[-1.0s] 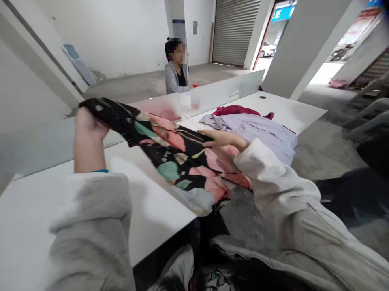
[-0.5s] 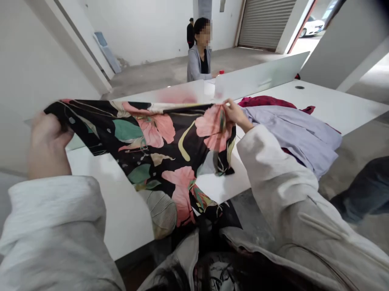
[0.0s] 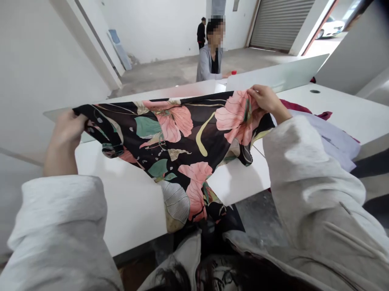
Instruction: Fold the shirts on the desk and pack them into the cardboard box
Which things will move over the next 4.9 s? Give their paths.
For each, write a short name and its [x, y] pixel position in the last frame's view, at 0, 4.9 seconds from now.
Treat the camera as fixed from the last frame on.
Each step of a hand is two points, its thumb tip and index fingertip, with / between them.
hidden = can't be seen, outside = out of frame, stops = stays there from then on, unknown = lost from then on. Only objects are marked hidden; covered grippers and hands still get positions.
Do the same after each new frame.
black floral shirt: [179, 145] [169, 160]
left hand: [94, 115]/[92, 116] [31, 50]/[22, 46]
right hand: [249, 91]/[248, 95] [201, 14]/[214, 9]

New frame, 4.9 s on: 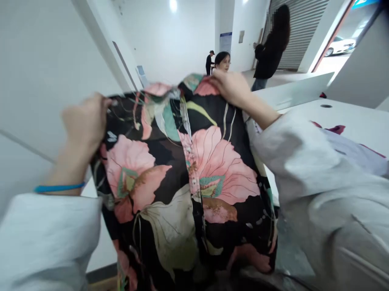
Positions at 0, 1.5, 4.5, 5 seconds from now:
black floral shirt: [185, 186] [184, 186] [182, 178] [185, 179]
left hand: [108, 100]/[100, 102] [170, 145]/[170, 139] [167, 144]/[163, 139] unknown
right hand: [208, 79]/[213, 79] [184, 142]/[184, 134] [177, 138]/[178, 133] [195, 142]/[196, 141]

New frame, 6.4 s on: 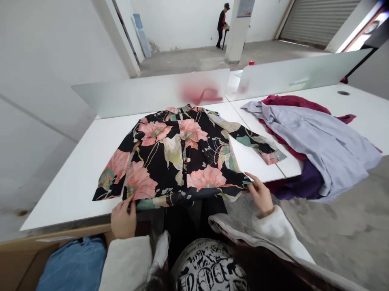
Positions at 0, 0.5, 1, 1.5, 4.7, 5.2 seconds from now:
left hand: [135, 200]/[133, 196] [143, 212]/[141, 203] [179, 193]/[183, 184] [172, 173]/[175, 170] [203, 142]/[200, 133] [203, 142]/[201, 133]
right hand: [247, 183]/[245, 176] [261, 176]/[256, 169] [197, 190]/[194, 184] [193, 191]/[189, 190] unknown

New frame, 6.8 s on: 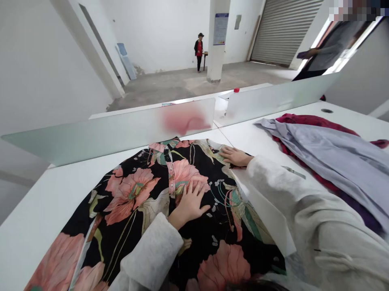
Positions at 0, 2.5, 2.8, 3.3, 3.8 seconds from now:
black floral shirt: [170, 214] [170, 223] [173, 225] [173, 219] [172, 220]
left hand: [210, 207]/[207, 187] outside outside unknown
right hand: [225, 158]/[219, 152] [156, 212]/[147, 199] [124, 225]/[120, 208] [131, 222]/[125, 209] [126, 215]/[125, 203]

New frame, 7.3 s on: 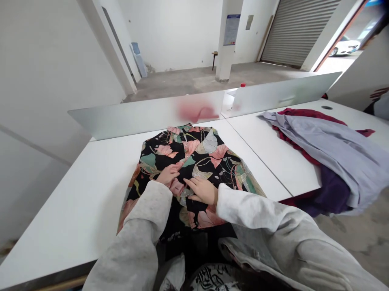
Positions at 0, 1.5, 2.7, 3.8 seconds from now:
black floral shirt: [187, 174] [188, 186] stops
left hand: [182, 173]/[180, 167] [126, 249]/[118, 246] unknown
right hand: [187, 198]/[184, 184] [258, 209]/[258, 207] [267, 213]/[266, 204] [275, 212]/[269, 208]

